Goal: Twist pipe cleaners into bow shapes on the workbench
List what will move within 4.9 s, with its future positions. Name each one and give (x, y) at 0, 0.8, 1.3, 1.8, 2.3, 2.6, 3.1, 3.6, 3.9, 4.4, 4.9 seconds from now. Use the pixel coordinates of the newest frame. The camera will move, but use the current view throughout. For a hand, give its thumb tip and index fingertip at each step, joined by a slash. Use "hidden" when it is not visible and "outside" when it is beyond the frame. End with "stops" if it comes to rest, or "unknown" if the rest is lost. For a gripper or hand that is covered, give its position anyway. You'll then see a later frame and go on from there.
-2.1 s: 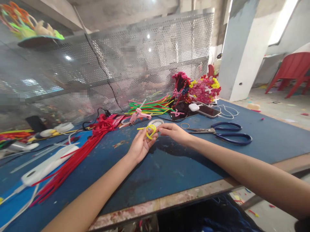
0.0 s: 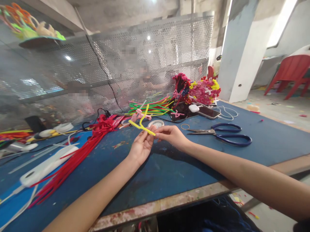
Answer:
yellow pipe cleaner: (145, 128) (158, 131) (160, 132) (163, 134) (155, 132) (154, 133) (160, 139) (155, 134) (153, 133) (161, 131) (158, 134)
left hand: (148, 132)/(148, 126) (151, 128)/(152, 128) (156, 131)/(156, 131) (163, 138)/(163, 140) (158, 133)/(155, 131) (158, 133)/(155, 135) (160, 138)/(156, 137) (156, 138)/(156, 130) (159, 142)/(160, 132) (160, 141)/(162, 130) (150, 130)/(149, 121)
right hand: (155, 135)/(153, 134) (164, 129)/(164, 130) (163, 129)/(165, 130) (159, 135)/(160, 134) (157, 133)/(156, 138) (156, 132)/(158, 136) (157, 132)/(160, 137) (155, 136)/(157, 142) (158, 138)/(158, 143) (160, 129)/(161, 131) (157, 133)/(161, 133)

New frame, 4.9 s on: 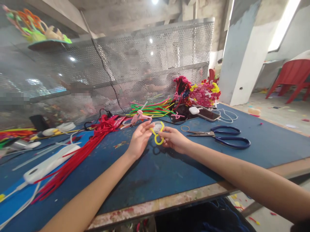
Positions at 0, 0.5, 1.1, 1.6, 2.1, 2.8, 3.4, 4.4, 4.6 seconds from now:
left hand: (150, 131)/(149, 122) (141, 125)/(147, 130) (157, 134)/(155, 131) (156, 133)/(153, 133) (153, 132)/(151, 132) (158, 134)/(157, 134) stops
right hand: (157, 134)/(161, 134) (160, 127)/(162, 128) (155, 134)/(158, 135) (157, 134)/(159, 135) (155, 134)/(157, 132) (154, 135)/(156, 135) (158, 135)/(160, 135) (161, 128)/(165, 136) (161, 128)/(164, 135)

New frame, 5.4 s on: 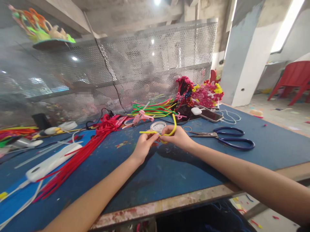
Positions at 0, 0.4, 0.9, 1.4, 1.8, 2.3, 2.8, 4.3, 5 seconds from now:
yellow pipe cleaner: (160, 135) (162, 138) (160, 139) (161, 142) (160, 143) (162, 144) (162, 144) (152, 137) (155, 129)
left hand: (160, 134)/(160, 135) (161, 134)/(160, 136) (159, 133)/(157, 136) (163, 137)/(161, 140) (164, 138)/(161, 140) (164, 141)/(163, 143) (164, 139)/(163, 142) (162, 138)/(159, 137) (144, 127)/(149, 127)
right hand: (159, 138)/(162, 136) (160, 139)/(163, 138) (178, 113)/(182, 110) (165, 145)/(164, 145) (165, 146)/(160, 144) (165, 148)/(164, 146) (165, 149)/(165, 145) (162, 141)/(164, 144) (166, 132)/(165, 132)

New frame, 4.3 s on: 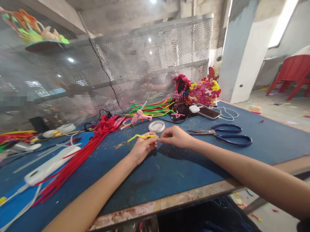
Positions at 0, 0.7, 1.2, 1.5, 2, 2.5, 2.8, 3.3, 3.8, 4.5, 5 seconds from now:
yellow pipe cleaner: (150, 137) (153, 129) (155, 139) (162, 150) (156, 155) (148, 141) (148, 140) (147, 142) (148, 142) (147, 145) (148, 146)
left hand: (159, 137)/(157, 137) (142, 127)/(147, 127) (151, 127)/(155, 130) (154, 130)/(160, 132) (152, 130)/(157, 137) (136, 123)/(141, 130) (133, 121)/(136, 131) (136, 121)/(135, 130) (133, 119)/(137, 130) (133, 123)/(135, 131) (139, 126)/(137, 130)
right hand: (160, 140)/(162, 143) (163, 131)/(163, 131) (160, 128)/(160, 131) (157, 138)/(163, 146) (154, 145)/(164, 150) (150, 145)/(152, 152) (151, 143)/(155, 153) (150, 147)/(153, 158) (151, 144)/(155, 150) (151, 150)/(156, 155) (151, 153)/(154, 158)

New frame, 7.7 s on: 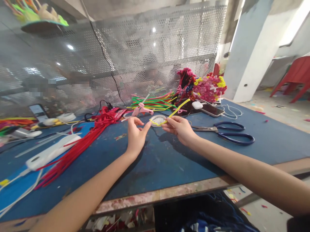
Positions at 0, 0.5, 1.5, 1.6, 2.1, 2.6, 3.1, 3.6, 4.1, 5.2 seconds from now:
yellow pipe cleaner: (162, 122) (162, 118) (158, 130) (157, 130) (158, 136) (156, 120) (161, 127) (159, 129) (158, 140) (159, 131)
left hand: (151, 122)/(143, 122) (157, 127)/(160, 130) (157, 120)/(159, 122) (157, 121)/(158, 124) (158, 125)/(156, 130) (143, 119)/(145, 121) (162, 129)/(162, 130) (161, 132)/(160, 132) (158, 141)/(154, 141) (162, 129)/(162, 128)
right hand: (167, 118)/(168, 120) (168, 122)/(170, 105) (154, 137)/(154, 138) (156, 137)/(155, 140) (163, 159)/(159, 164) (167, 117)/(161, 121) (162, 124)/(158, 124) (163, 132)/(161, 136) (158, 138)/(158, 141) (162, 126)/(159, 129)

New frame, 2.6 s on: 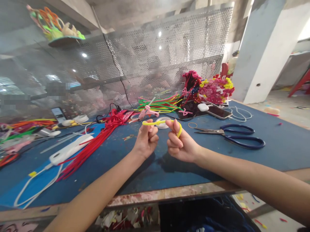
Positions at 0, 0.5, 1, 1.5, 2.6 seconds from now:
yellow pipe cleaner: (161, 122) (166, 130) (164, 131) (163, 141) (164, 133)
left hand: (149, 122)/(151, 123) (167, 131)/(167, 132) (166, 134)/(165, 134) (163, 142)/(159, 143) (166, 131)/(167, 131)
right hand: (171, 120)/(166, 123) (167, 126)/(163, 126) (168, 134)/(166, 138) (163, 140)/(163, 143) (166, 129)/(164, 131)

